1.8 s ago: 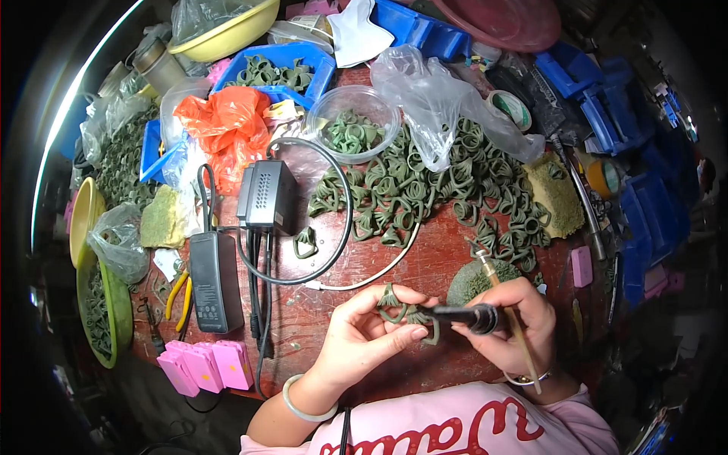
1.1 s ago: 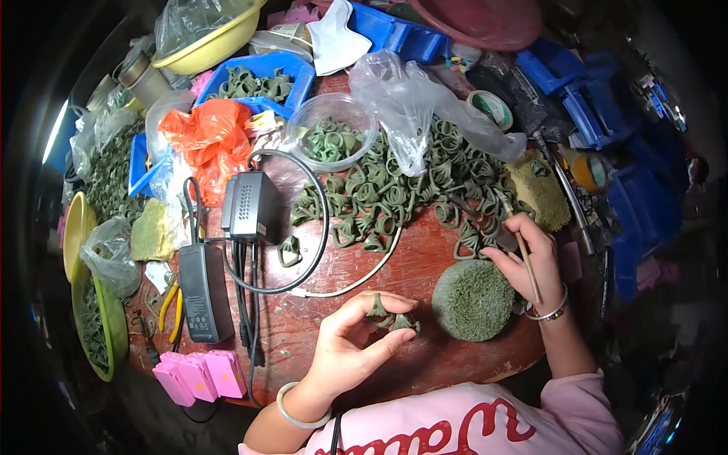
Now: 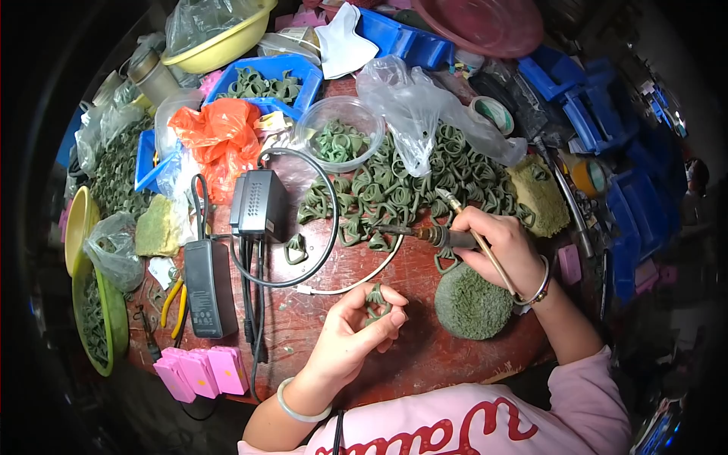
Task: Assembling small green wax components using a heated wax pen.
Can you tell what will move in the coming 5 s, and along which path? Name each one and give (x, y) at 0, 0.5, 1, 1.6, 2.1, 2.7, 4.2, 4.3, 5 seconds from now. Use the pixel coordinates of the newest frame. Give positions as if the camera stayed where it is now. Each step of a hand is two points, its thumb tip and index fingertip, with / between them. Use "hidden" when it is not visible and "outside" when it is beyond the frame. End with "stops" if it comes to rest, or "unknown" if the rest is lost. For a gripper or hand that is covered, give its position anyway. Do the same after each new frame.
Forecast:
black heated wax pen: (441, 237) (428, 241) (424, 298) (468, 296) (429, 299) (471, 314) (472, 312) (478, 307) (450, 301)
craft knife with brass-colored handle: (479, 241) (476, 247) (472, 296) (498, 306) (473, 305) (508, 321) (507, 321) (510, 318) (486, 310)
green wax ring cluster: (377, 305) (375, 303) (383, 319) (370, 311) (373, 317) (364, 310) (358, 308) (358, 308) (369, 300)
single green wax ring: (446, 260) (444, 268) (417, 327) (405, 309) (406, 320) (398, 302) (388, 300) stops
left hand: (400, 316)/(396, 300) (400, 315)/(396, 299) (415, 336)/(411, 303) (405, 327)/(397, 295) (411, 336)/(405, 310) (407, 324)/(392, 296) (401, 322)/(387, 296) (403, 320)/(386, 294) (371, 303)/(389, 288)
right hand: (461, 245)/(462, 230) (449, 258)/(451, 240) (431, 307)/(442, 290) (458, 315)/(476, 298) (428, 319)/(446, 299) (466, 329)/(486, 310) (466, 328)/(489, 310) (471, 325)/(490, 308) (434, 322)/(458, 304)

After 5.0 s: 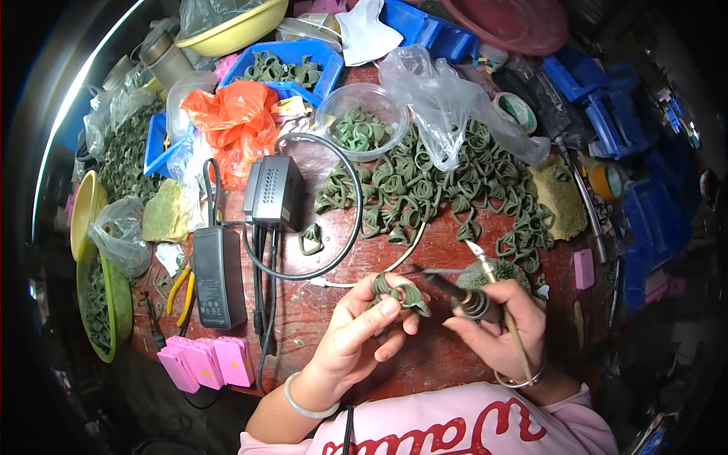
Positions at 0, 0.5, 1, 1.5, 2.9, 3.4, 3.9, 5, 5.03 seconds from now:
black heated wax pen: (469, 300) (452, 311) (454, 317) (478, 318) (476, 321) (475, 321) (474, 321) (526, 299) (526, 299)
craft knife with brass-colored handle: (505, 312) (491, 311) (493, 317) (518, 323) (517, 325) (516, 325) (515, 325) (560, 326) (560, 326)
green wax ring cluster: (387, 296) (390, 302) (394, 302) (399, 310) stops
single green wax ring: (414, 301) (425, 313) (428, 324) (412, 328) (414, 329) stops
left hand: (390, 300)/(408, 284) (393, 299)/(415, 287) (400, 304)/(424, 298) (390, 307)/(417, 312) (392, 309)/(417, 308) (395, 308)/(415, 312) (394, 307)/(415, 313) (398, 318)/(415, 307) (398, 318)/(415, 308)
right hand: (451, 321)/(477, 304) (441, 327)/(459, 306) (433, 342)/(460, 315) (481, 333)/(503, 312) (477, 333)/(502, 315) unknown

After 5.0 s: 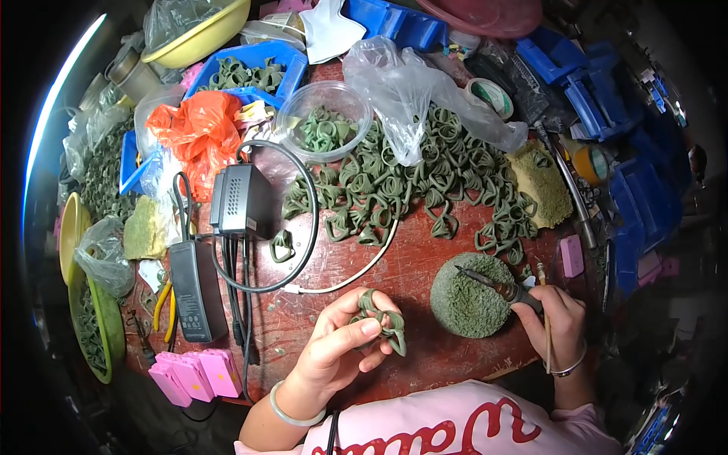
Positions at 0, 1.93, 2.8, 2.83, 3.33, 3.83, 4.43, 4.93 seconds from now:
black heated wax pen: (510, 292) (458, 323) (472, 314) (472, 314) (469, 314) (500, 297) (510, 298) (462, 323)
craft knife with brass-colored handle: (547, 318) (503, 330) (509, 321) (509, 322) (506, 324) (537, 321) (546, 319) (508, 332)
green wax ring cluster: (374, 315) (377, 315) (364, 314) stops
single green wax ring: (395, 334) (396, 336) (401, 319) (401, 320) (390, 310) (392, 312) stops
left hand: (371, 324)/(389, 311) (374, 317)/(393, 318) (394, 337)/(389, 304) (396, 337)/(388, 303) (400, 329)/(383, 301) stops
right hand: (515, 306)/(534, 297) (458, 336)/(485, 316) (473, 332)/(492, 309) (472, 332)/(492, 310) (466, 331)/(489, 311) (502, 313)/(524, 301) (507, 313)/(530, 302) (466, 339)/(488, 318)

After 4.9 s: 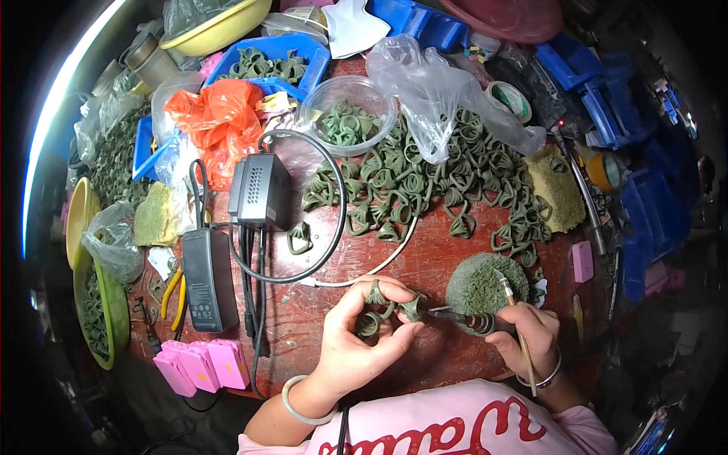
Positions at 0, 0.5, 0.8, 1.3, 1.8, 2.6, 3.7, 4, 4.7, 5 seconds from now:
black heated wax pen: (475, 322) (476, 322) (474, 322) (474, 323) (485, 320) (524, 304) (484, 314) (474, 317) (480, 315) (488, 313)
craft knife with brass-colored handle: (520, 333) (520, 333) (519, 333) (518, 334) (522, 330) (559, 321) (526, 328) (517, 330) (519, 328) (521, 325)
right hand: (479, 339)/(501, 319) (478, 338)/(501, 319) (477, 338)/(501, 319) (476, 339)/(500, 320) (484, 338)/(504, 318) (520, 322)/(543, 305) unknown

